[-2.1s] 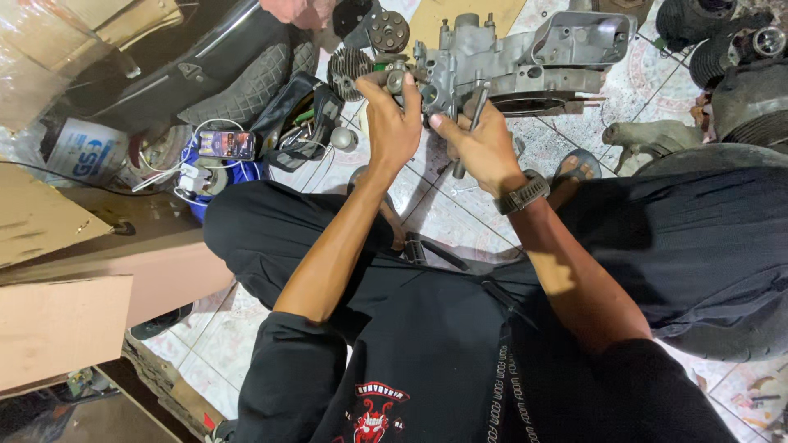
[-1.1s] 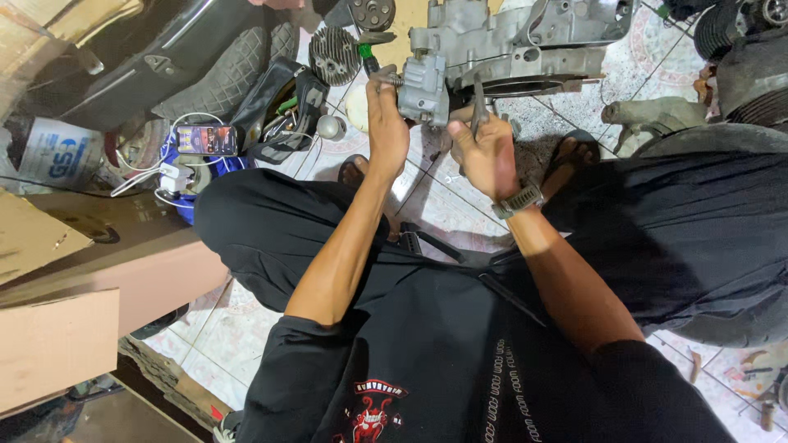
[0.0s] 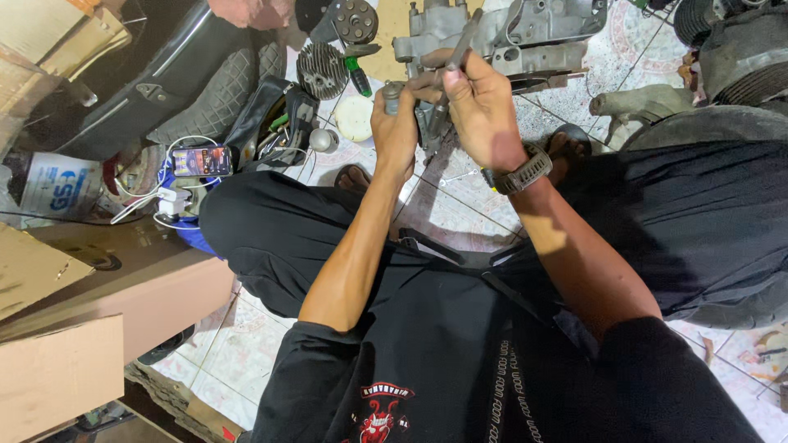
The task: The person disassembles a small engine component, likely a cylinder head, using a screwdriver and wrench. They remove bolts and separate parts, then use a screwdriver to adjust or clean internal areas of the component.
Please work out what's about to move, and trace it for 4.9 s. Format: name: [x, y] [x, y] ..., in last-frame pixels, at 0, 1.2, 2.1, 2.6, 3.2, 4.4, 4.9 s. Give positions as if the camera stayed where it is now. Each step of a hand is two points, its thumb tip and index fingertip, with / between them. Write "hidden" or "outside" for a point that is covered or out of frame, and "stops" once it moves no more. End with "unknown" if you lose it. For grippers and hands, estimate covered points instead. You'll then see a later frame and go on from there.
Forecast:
grey metal carburetor assembly: [416, 111] [416, 113] [415, 113] [407, 115] [404, 115] [306, 107] [317, 116]
metal T-handle socket wrench: [452, 64] [435, 66] [437, 71] [423, 61] [420, 59] [399, 136] [415, 150]
left hand: [409, 90]/[408, 90] [415, 85]/[406, 96] [413, 86]/[404, 98] [402, 83]/[391, 100] [396, 87]/[387, 103] [282, 93]/[269, 107] [285, 92]/[297, 94]
right hand: [445, 74]/[426, 59] [419, 85]/[441, 68] [430, 76]/[433, 66] [419, 78]/[426, 68] [427, 64]/[416, 55] [408, 154]/[414, 146] [420, 163]/[431, 161]

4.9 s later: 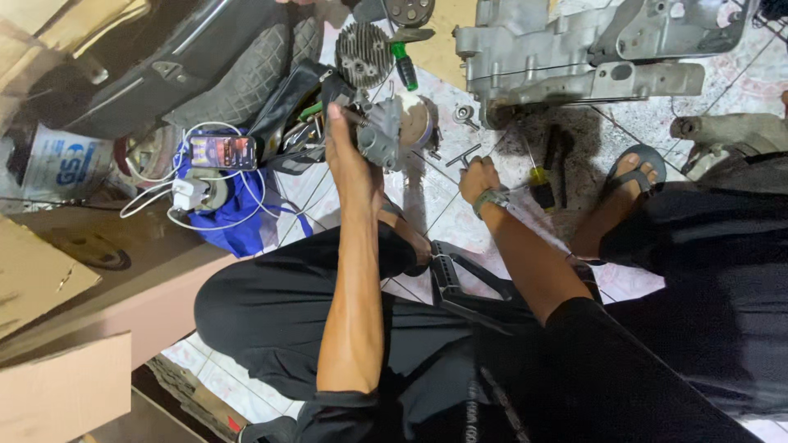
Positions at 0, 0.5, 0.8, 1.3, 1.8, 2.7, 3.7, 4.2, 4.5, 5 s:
grey metal carburetor assembly: [372, 129] [375, 125] [381, 124] [397, 127] [411, 132] [433, 130] [430, 147] [431, 145] [461, 152] [471, 153]
metal T-handle socket wrench: [465, 161] [477, 158] [481, 190] stops
yellow and black handled screwdriver: [537, 176] [537, 176] [535, 175] [531, 172] [557, 181] [608, 184] [581, 192] [595, 173] [547, 189] [567, 191]
left hand: [339, 102]/[348, 97] [381, 115]/[356, 113] [379, 108]/[354, 106] [403, 119]/[361, 98] [388, 129]/[397, 111] [410, 117]/[402, 93] [411, 126]/[414, 109] [393, 123]/[420, 114] [416, 112]/[452, 105] [421, 112]/[463, 126]
right hand: [462, 169]/[475, 167] [471, 169]/[478, 167] [519, 147]/[526, 151] [527, 180]/[546, 171] [550, 193]/[565, 197] [641, 191]/[603, 179] [610, 196]/[582, 192] [617, 192]/[601, 170] [513, 211]/[532, 180] [515, 192]/[527, 184]

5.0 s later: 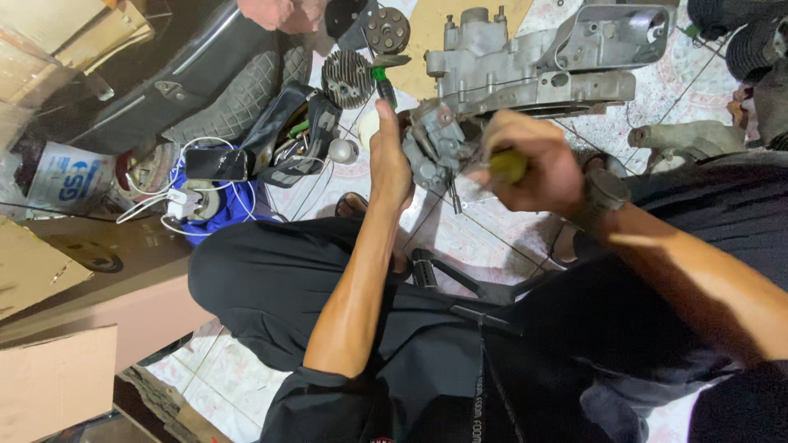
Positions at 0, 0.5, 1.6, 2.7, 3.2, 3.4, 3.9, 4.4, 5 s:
grey metal carburetor assembly: [431, 145] [436, 168] [337, 142] [298, 142] [319, 142] [342, 145] [382, 143] [382, 142] [388, 146]
yellow and black handled screwdriver: [505, 166] [454, 149] [423, 168] [385, 165] [417, 147] [471, 122] [509, 187] [502, 204] [508, 193]
left hand: [382, 107]/[425, 124] [410, 113]/[401, 155] [285, 105]/[333, 127] [216, 100]/[282, 119] [245, 95]/[306, 112] [272, 101]/[331, 107] [350, 116]/[364, 150] [359, 123]/[371, 115] [365, 127]/[374, 113]
right hand: [464, 172]/[474, 164] [446, 169]/[447, 150] [423, 178]/[427, 160] [377, 186]/[381, 153] [408, 172]/[414, 151] [461, 146]/[473, 138] [523, 200]/[502, 182] [520, 209]/[501, 201] [523, 193]/[510, 205]

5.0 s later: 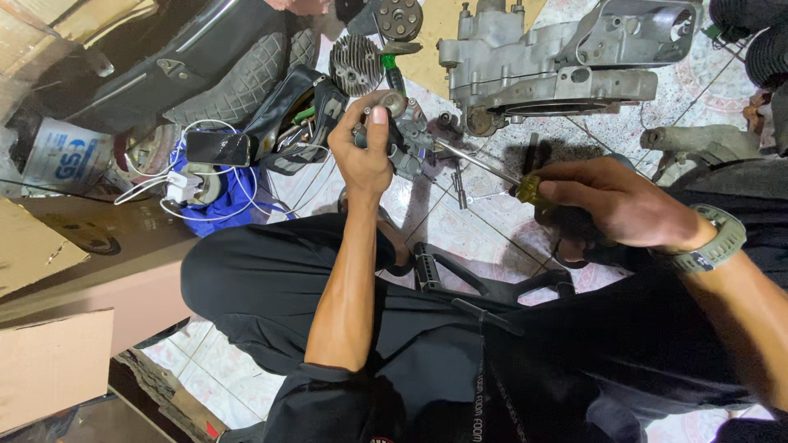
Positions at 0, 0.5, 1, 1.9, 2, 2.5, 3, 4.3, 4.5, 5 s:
grey metal carburetor assembly: [401, 133] [403, 134] [404, 135] [408, 132] [408, 134] [413, 134] stops
yellow and black handled screwdriver: [524, 187] [527, 187] [525, 188] [530, 168] [532, 169] [534, 172] [537, 160] stops
left hand: [379, 111]/[388, 97] [382, 112]/[390, 98] [386, 120]/[392, 102] [393, 118]/[394, 101] [394, 119]/[394, 101] [400, 119]/[397, 101] [401, 117]/[394, 99] [408, 118]/[403, 103] stops
right hand: [541, 188]/[525, 200] [545, 187]/[525, 196] [544, 201]/[524, 184] [528, 193]/[530, 152] [529, 190]/[533, 147] [531, 196]/[538, 167] [540, 183]/[550, 145] [542, 184]/[549, 149] [541, 183]/[554, 151] [537, 184]/[547, 154]

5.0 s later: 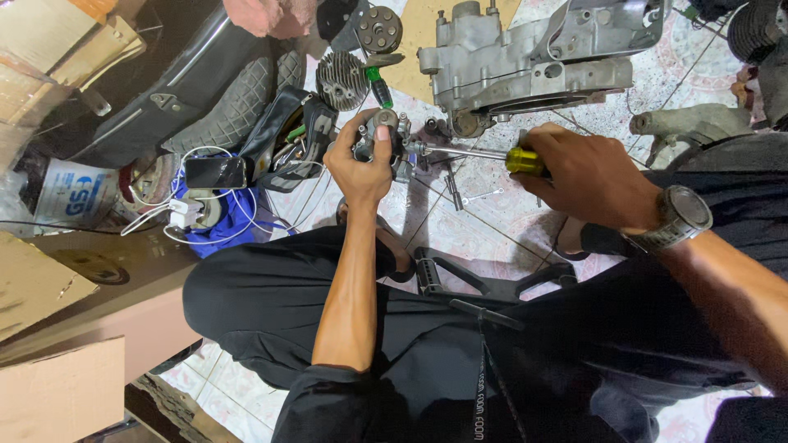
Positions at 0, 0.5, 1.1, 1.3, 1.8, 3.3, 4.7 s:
grey metal carburetor assembly: [394, 141] [397, 141] [395, 141] [395, 140] [396, 141] [397, 142] [431, 116]
yellow and black handled screwdriver: [516, 159] [515, 161] [513, 155] [513, 157] [516, 155] [519, 150] [560, 128]
left hand: [380, 127]/[376, 114] [383, 128]/[378, 114] [381, 127]/[377, 115] [379, 126]/[376, 114] [381, 126]/[378, 114] [381, 125]/[379, 115] [414, 90]/[411, 82]
right hand: [517, 179]/[525, 149] [516, 181]/[524, 150] [515, 177]/[525, 151] [515, 179]/[523, 146] [518, 178]/[523, 142] [523, 174]/[531, 141] [564, 148]/[589, 110]

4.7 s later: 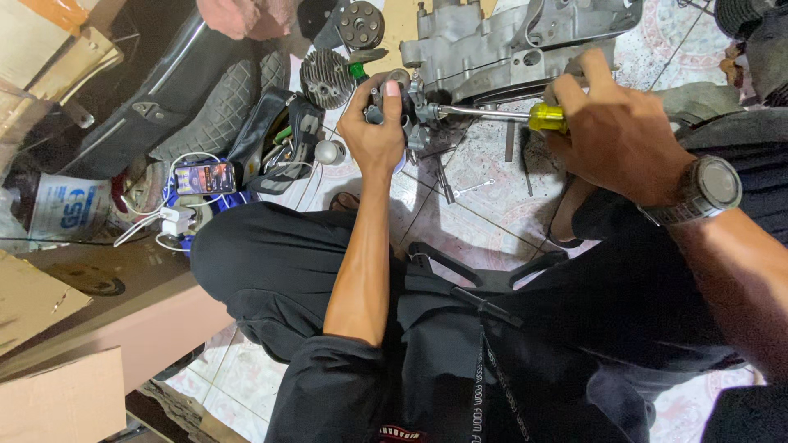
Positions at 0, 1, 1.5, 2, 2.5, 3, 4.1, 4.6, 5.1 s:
grey metal carburetor assembly: [408, 111] [415, 108] [409, 119] [403, 123] [403, 122] [402, 123] [402, 120] [413, 123] [410, 127]
yellow and black handled screwdriver: [537, 117] [545, 116] [535, 126] [527, 126] [527, 124] [527, 124] [530, 125] [476, 120] [454, 122]
left hand: [389, 86]/[386, 77] [397, 85]/[395, 78] [390, 97]/[392, 91] [383, 102]/[383, 95] [384, 99]/[383, 94] [383, 100]/[383, 95] [378, 98]/[380, 93] [386, 97]/[391, 94] [387, 102]/[387, 95]
right hand: [543, 137]/[565, 97] [553, 140]/[574, 106] [541, 145]/[565, 115] [534, 146]/[554, 110] [537, 144]/[558, 118] [539, 139]/[560, 116] [533, 141]/[558, 108] [453, 135]/[460, 108] [441, 132]/[445, 118]

